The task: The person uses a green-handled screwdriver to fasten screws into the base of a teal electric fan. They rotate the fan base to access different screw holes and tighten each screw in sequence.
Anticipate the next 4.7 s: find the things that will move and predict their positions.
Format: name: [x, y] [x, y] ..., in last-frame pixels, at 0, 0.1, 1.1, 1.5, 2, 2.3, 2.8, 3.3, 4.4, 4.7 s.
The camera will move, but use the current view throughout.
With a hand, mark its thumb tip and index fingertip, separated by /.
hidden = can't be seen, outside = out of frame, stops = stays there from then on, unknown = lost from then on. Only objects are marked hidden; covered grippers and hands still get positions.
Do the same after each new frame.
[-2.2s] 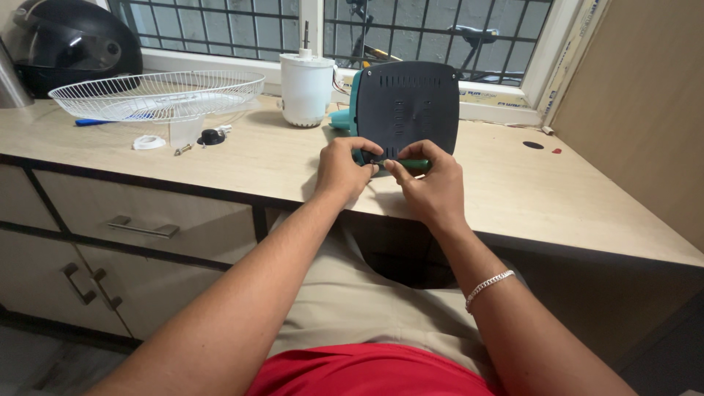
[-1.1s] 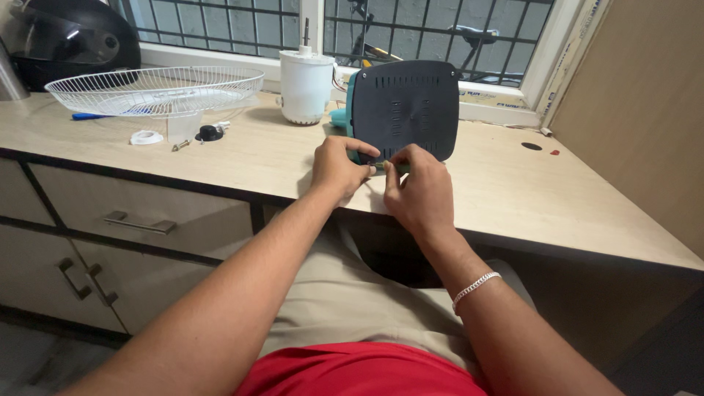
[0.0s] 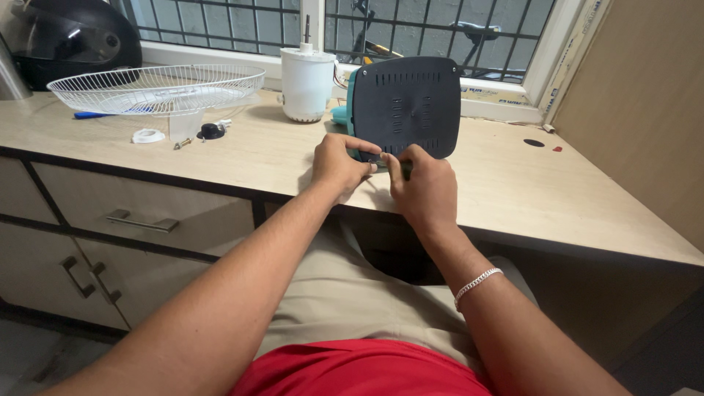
green-handled screwdriver: [403, 166] [400, 168] [402, 168] [400, 166] [401, 165] [400, 163] [411, 158] [415, 157] [409, 161] [407, 161]
left hand: [377, 169]/[377, 152] [378, 169]/[377, 152] [377, 168]/[377, 151] [380, 167]/[377, 151] [371, 170]/[374, 155] [358, 142]/[351, 140] [358, 128]/[353, 133] [354, 128]/[350, 132] [360, 128]/[354, 133] [359, 128]/[356, 134]
right hand: [385, 157]/[400, 167] [386, 161]/[400, 157] [381, 161]/[397, 169] [387, 162]/[399, 158] [380, 160]/[398, 165] [383, 162]/[399, 156] [396, 153]/[408, 153] [399, 152]/[407, 150] [392, 157]/[396, 159] [390, 155]/[395, 157]

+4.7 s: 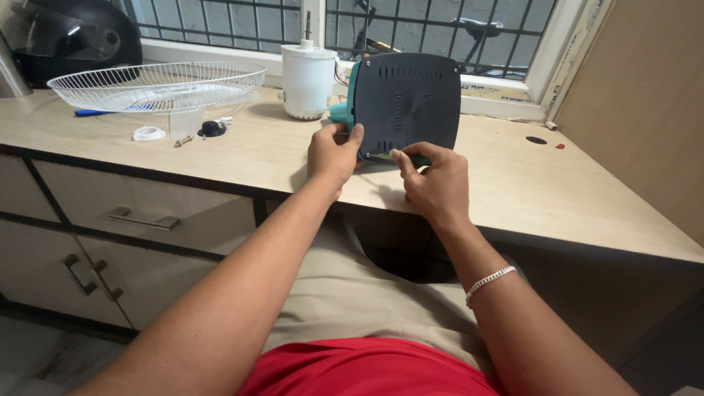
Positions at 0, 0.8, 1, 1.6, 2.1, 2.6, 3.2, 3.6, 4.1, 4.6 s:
right hand: [392, 152]/[398, 155] [383, 162]/[389, 157] [380, 164]/[387, 157] [385, 161]/[390, 155] [389, 154]/[398, 164] [387, 161]/[404, 171] [383, 161]/[400, 158] [381, 161]/[396, 171] [385, 164]/[393, 165] [386, 164]/[402, 159]

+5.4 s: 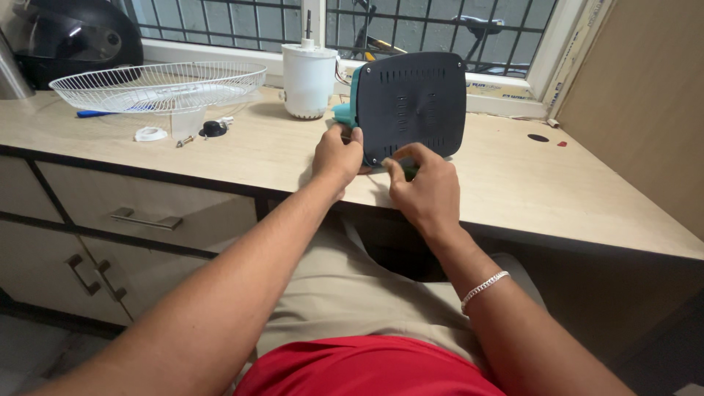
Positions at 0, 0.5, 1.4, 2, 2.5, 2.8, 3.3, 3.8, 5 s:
green-handled screwdriver: [405, 169] [403, 168] [400, 170] [400, 165] [398, 157] [402, 149] [455, 137] [448, 139] [467, 157]
left hand: [358, 127]/[360, 137] [356, 126]/[360, 134] [356, 129]/[358, 135] [355, 127]/[353, 134] [354, 138]/[337, 126] [354, 145]/[339, 134] [235, 140]/[226, 135] [212, 133]/[193, 125] [319, 110]/[315, 113]
right hand: [389, 164]/[397, 160] [387, 166]/[398, 157] [386, 159]/[396, 169] [388, 153]/[398, 164] [390, 148]/[398, 163] [409, 141]/[403, 164] [467, 137]/[446, 161] [461, 136]/[444, 161] [451, 158]/[461, 151]

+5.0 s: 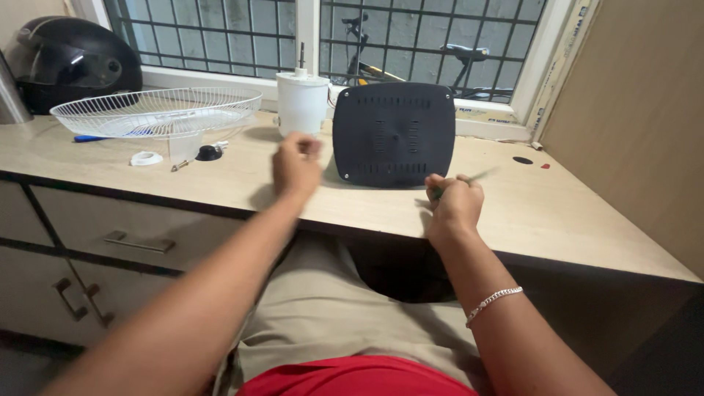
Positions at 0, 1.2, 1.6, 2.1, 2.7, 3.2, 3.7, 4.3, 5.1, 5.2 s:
teal fan base with black bottom plate: [394, 134] [397, 135] [391, 134] [377, 124] [382, 127] [394, 127] [397, 127] [399, 128] [402, 131] [405, 131]
green-handled screwdriver: [460, 184] [482, 180] [468, 172] [432, 176] [411, 177] [396, 178] [393, 179] [393, 180] [425, 184] [422, 182]
left hand: [319, 140]/[314, 142] [364, 167]/[323, 158] [365, 171]/[331, 148] [372, 162]/[337, 142] [363, 154]/[355, 149] [367, 154]/[362, 148] [368, 156]/[365, 150] [372, 161]/[367, 154] [376, 168]/[352, 121] [376, 169]/[356, 123]
right hand: [445, 185]/[454, 178] [466, 170]/[460, 182] [448, 161]/[440, 178] [411, 168]/[409, 181] [384, 181]/[390, 180] [373, 190]/[380, 184] [371, 192]/[384, 186] [372, 190]/[384, 185] [419, 172]/[423, 161] [419, 173]/[421, 162]

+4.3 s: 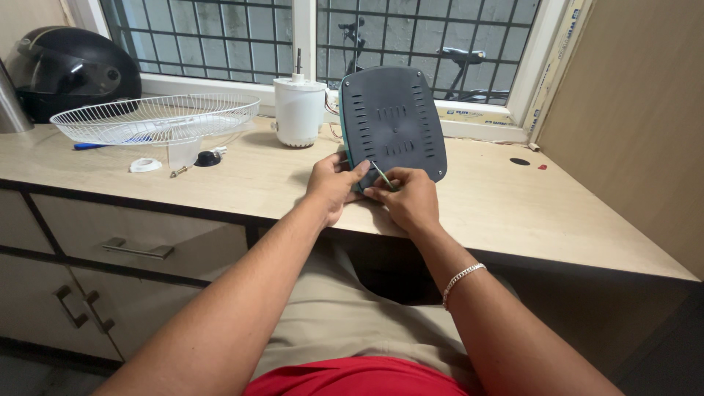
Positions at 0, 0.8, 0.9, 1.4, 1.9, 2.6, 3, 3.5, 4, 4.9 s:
green-handled screwdriver: [388, 181] [419, 185] [417, 183] [426, 175] [421, 161] [397, 184] stops
left hand: [367, 163]/[362, 156] [371, 170]/[346, 124] [371, 171]/[350, 126] [383, 187]/[380, 168] [382, 185]/[379, 178] [372, 186]/[371, 168] stops
right hand: [367, 191]/[379, 187] [414, 173]/[417, 162] [413, 174]/[416, 163] [430, 169]/[416, 161] [404, 162]/[401, 180] [387, 180]/[390, 177] [387, 176]/[389, 184] [386, 175]/[388, 185] [386, 174]/[388, 184] [387, 180]/[397, 178]

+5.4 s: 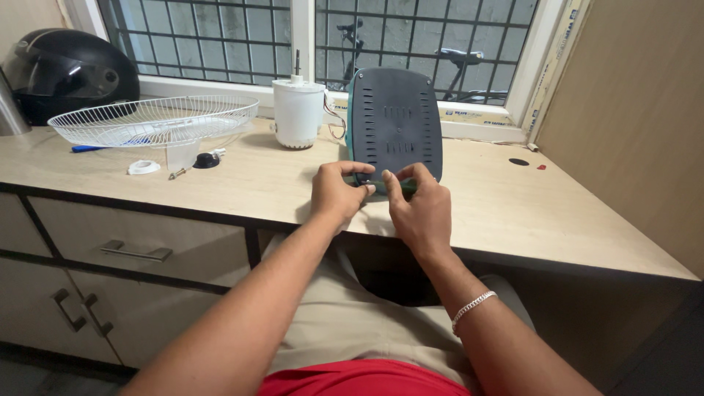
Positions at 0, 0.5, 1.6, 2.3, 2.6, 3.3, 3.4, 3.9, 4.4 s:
right hand: [386, 174]/[397, 183] [392, 172]/[400, 182] [388, 175]/[397, 181] [389, 176]/[396, 182] [391, 175]/[399, 184] [385, 179]/[396, 184] [389, 184]/[399, 178] [391, 177]/[398, 166] [384, 178]/[395, 174]

